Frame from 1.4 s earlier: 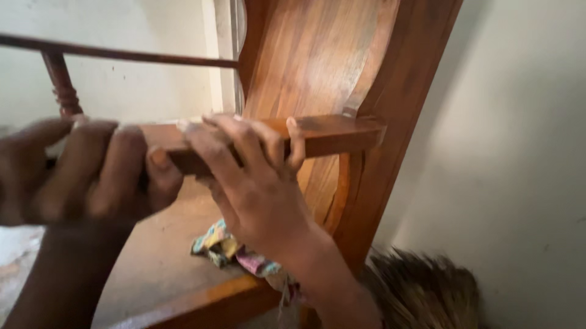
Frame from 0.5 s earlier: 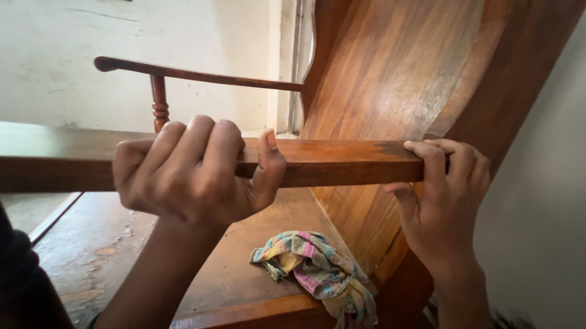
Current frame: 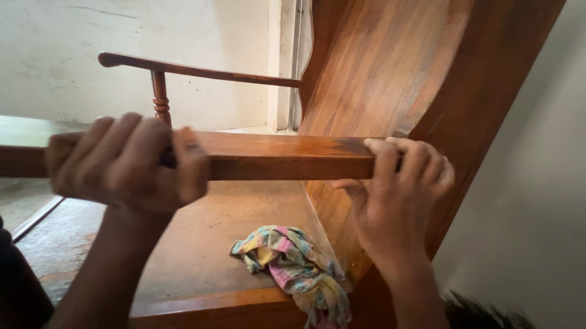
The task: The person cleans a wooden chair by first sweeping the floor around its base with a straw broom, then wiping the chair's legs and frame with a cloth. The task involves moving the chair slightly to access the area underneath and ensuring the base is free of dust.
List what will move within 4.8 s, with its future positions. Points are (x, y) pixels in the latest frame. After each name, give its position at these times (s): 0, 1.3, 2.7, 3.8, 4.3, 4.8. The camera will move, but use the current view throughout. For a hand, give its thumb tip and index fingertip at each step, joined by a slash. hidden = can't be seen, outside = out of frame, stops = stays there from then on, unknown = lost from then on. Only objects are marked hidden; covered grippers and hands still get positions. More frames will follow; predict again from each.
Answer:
wooden bench chair: (385, 174) (386, 193) (384, 218) stops
straw hand broom: (485, 318) (485, 318) outside outside (433, 323) (447, 325)
left hand: (165, 127)/(163, 147) (331, 139)/(299, 150) (463, 261)/(447, 265) (449, 282)/(437, 284) (451, 286)/(438, 284) (451, 281)/(437, 284)
right hand: (342, 180)/(374, 145) (409, 167)/(406, 128) outside outside outside outside

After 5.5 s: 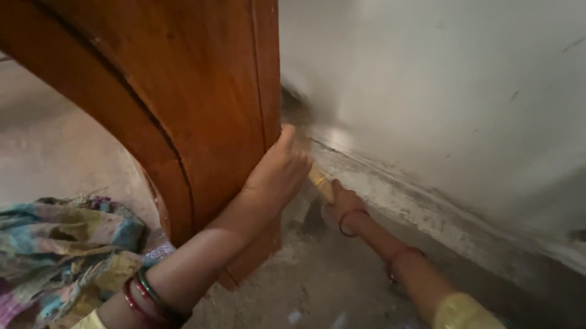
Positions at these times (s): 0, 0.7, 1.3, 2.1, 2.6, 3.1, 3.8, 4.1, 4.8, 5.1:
straw hand broom: (311, 168) (310, 168) (313, 142) (314, 170) (323, 152) (284, 214) (285, 214) (334, 164) (319, 162) (305, 215)
left hand: (296, 160)/(281, 164) (294, 164)/(278, 169) (294, 168)/(277, 168) (291, 160)/(274, 171) (289, 158)/(274, 170) (289, 158)/(272, 172) (288, 155)/(269, 173) (288, 155)/(272, 165) (299, 159)/(284, 151) (296, 157)/(283, 168)
right hand: (327, 204)/(332, 185) (321, 201)/(327, 183) (338, 195)/(343, 180) (330, 220)/(332, 201) (358, 203)/(365, 185) (325, 250)/(321, 229) (329, 246)/(325, 227) (360, 218)/(366, 199) (320, 203)/(329, 190) (311, 231)/(302, 200)

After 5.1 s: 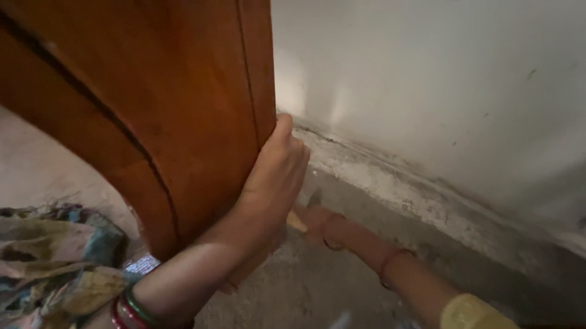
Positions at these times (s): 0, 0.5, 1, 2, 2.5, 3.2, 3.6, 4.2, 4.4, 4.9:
straw hand broom: (295, 218) (317, 176) (300, 163) (299, 168) (294, 181) (284, 205) (303, 186) (313, 154) (290, 206) (340, 183)
left hand: (286, 158)/(271, 171) (285, 160)/(265, 165) (282, 161)/(266, 160) (278, 159)/(263, 172) (279, 157)/(262, 165) (278, 159)/(260, 159) (275, 157)/(256, 161) (279, 161)/(261, 162) (277, 159)/(260, 168) (280, 160)/(265, 164)
right hand: (302, 236)/(291, 203) (340, 230)/(346, 208) (344, 215)/(344, 187) (317, 220)/(322, 191) (355, 222)/(350, 195) (346, 249)/(340, 219) (329, 245)/(328, 232) (331, 211)/(342, 198) (312, 244)/(313, 225) (385, 245)/(384, 226)

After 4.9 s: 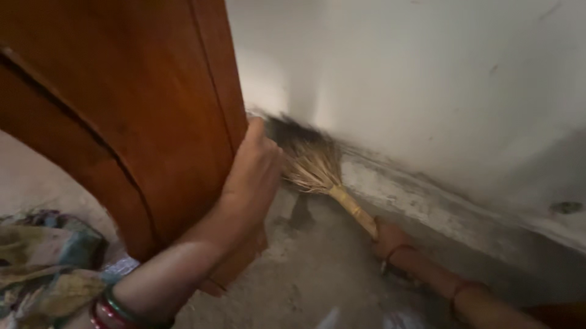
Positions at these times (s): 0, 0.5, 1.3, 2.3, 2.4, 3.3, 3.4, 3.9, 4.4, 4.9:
straw hand broom: (326, 181) (274, 209) (274, 214) (312, 182) (320, 184) (321, 191) (321, 191) (321, 191) (321, 191) (324, 186)
left hand: (261, 161)/(246, 166) (261, 160)/(243, 170) (256, 162)/(241, 172) (285, 174)/(269, 180) (282, 180)/(270, 186) (267, 189)/(260, 182) (269, 191)/(261, 182) (268, 187)/(262, 180) (266, 191)/(260, 180) (275, 186)/(268, 179)
right hand: (372, 238)/(370, 220) (339, 246)/(332, 221) (313, 236)/(306, 208) (385, 236)/(377, 218) (407, 239)/(398, 221) (415, 261)/(410, 242) (427, 261)/(419, 237) (434, 254)/(429, 236) (427, 258)/(424, 240) (387, 253)/(378, 232)

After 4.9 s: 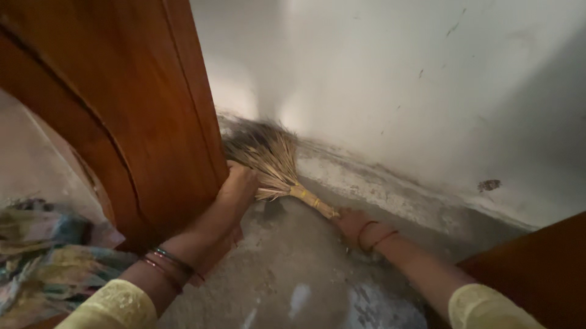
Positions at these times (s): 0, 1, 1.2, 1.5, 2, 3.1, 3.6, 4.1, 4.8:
straw hand broom: (289, 185) (294, 185) (300, 186) (295, 188) (277, 173) (330, 173) (275, 163) (259, 202) (256, 208)
left hand: (245, 185)/(239, 180) (313, 211)/(306, 205) (305, 212)/(295, 206) (301, 213)/(291, 207) (307, 183)/(297, 204) (320, 241)/(324, 212) (251, 199)/(253, 182) (247, 202)/(242, 182) (245, 199)/(236, 186)
right hand: (343, 239)/(336, 222) (326, 197)/(329, 182) (324, 218)/(328, 203) (329, 221)/(328, 205) (297, 201)/(301, 208) (348, 206)/(360, 193) (287, 217)/(297, 209) (255, 245)/(262, 225) (277, 246)/(277, 226)

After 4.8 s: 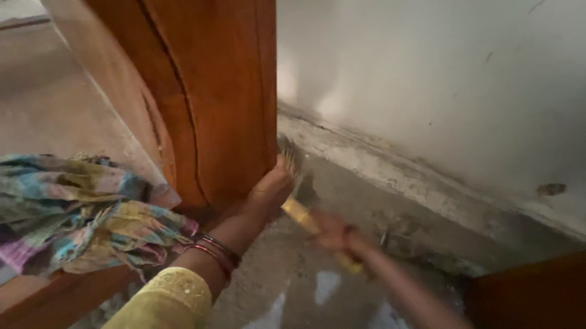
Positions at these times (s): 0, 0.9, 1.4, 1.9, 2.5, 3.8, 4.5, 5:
straw hand broom: (291, 203) (293, 168) (294, 208) (302, 185) (335, 187) (340, 168) (318, 156) (297, 205)
left hand: (281, 194)/(273, 179) (281, 192)/(274, 187) (281, 188)/(272, 187) (290, 174)/(297, 153) (286, 187)/(278, 183) (283, 196)/(274, 191) (286, 192)/(278, 188) (286, 174)/(282, 160)
right hand: (312, 245)/(312, 224) (328, 205)/(328, 181) (308, 221)/(299, 193) (320, 240)/(323, 222) (333, 247)/(343, 234) (339, 232)/(352, 216) (332, 210)/(341, 196) (316, 233)/(310, 213)

